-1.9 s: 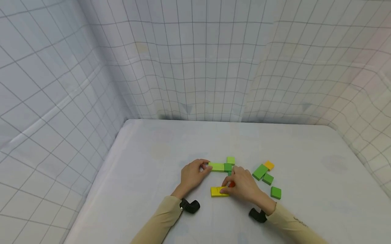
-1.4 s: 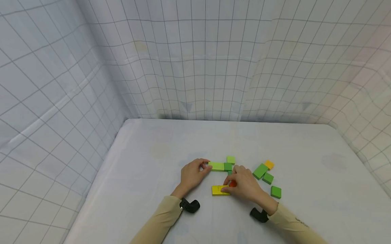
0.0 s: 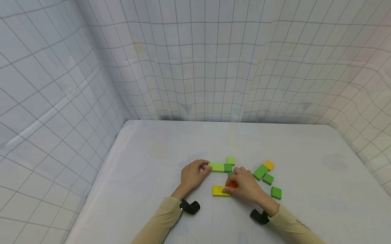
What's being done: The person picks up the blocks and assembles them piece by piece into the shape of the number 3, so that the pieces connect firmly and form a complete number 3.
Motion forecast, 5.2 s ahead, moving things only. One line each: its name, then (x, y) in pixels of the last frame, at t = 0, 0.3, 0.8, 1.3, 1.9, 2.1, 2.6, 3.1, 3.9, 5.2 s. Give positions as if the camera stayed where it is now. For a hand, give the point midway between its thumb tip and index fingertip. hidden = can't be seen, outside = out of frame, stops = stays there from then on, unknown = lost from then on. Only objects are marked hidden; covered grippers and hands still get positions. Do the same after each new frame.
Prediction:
green square block: (276, 192) (276, 192) (276, 192) (276, 192) (276, 192) (276, 192) (276, 192) (276, 193) (266, 201) (217, 215)
right hand: (219, 190) (219, 190) (219, 190) (219, 190) (220, 187) (232, 180) (267, 183) (268, 190) (258, 199) (212, 215)

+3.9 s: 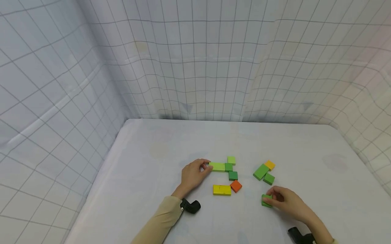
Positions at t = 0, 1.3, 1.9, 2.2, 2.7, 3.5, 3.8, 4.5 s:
green square block: (267, 201) (217, 215) (207, 204) (204, 201) (204, 191) (205, 190) stops
right hand: (259, 198) (213, 214) (204, 199) (202, 196) (201, 191) (203, 190) stops

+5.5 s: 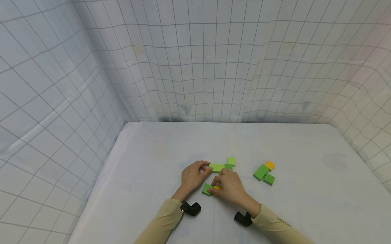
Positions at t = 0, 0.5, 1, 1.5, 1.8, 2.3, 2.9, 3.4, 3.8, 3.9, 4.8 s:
yellow-orange square block: (270, 165) (270, 165) (270, 165) (270, 165) (270, 165) (270, 165) (270, 165) (268, 164) (253, 154) (251, 153) (229, 152)
right hand: (204, 190) (205, 189) (205, 190) (205, 190) (205, 190) (227, 169) (268, 163) (264, 165) (249, 153) (247, 153) (226, 152)

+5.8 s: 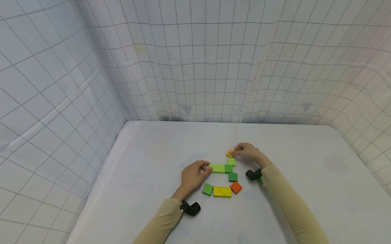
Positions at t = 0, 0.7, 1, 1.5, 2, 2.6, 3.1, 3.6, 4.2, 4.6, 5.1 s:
green rectangular block: (259, 180) (259, 180) (259, 180) (259, 180) (259, 173) (252, 160) (244, 148) (232, 141) (220, 145) (221, 147) (221, 148)
right hand: (227, 153) (228, 152) (240, 154) (254, 166) (254, 168) (250, 157) (241, 146) (230, 141) (219, 144) stops

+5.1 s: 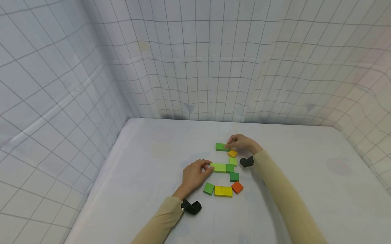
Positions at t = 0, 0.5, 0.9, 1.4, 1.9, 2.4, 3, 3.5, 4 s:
right hand: (221, 146) (221, 147) (221, 145) (224, 145) (249, 157) (264, 175) (264, 179) (264, 179) (259, 176)

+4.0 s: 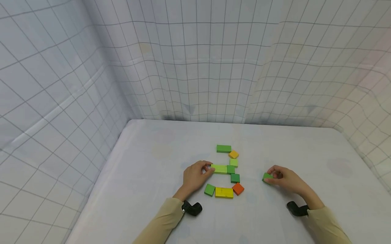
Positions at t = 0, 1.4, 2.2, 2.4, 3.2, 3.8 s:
green square block: (268, 178) (237, 145) (216, 138) (213, 140) (212, 146) (213, 148)
right hand: (260, 177) (232, 145) (213, 139) (210, 140) (208, 145) (208, 146)

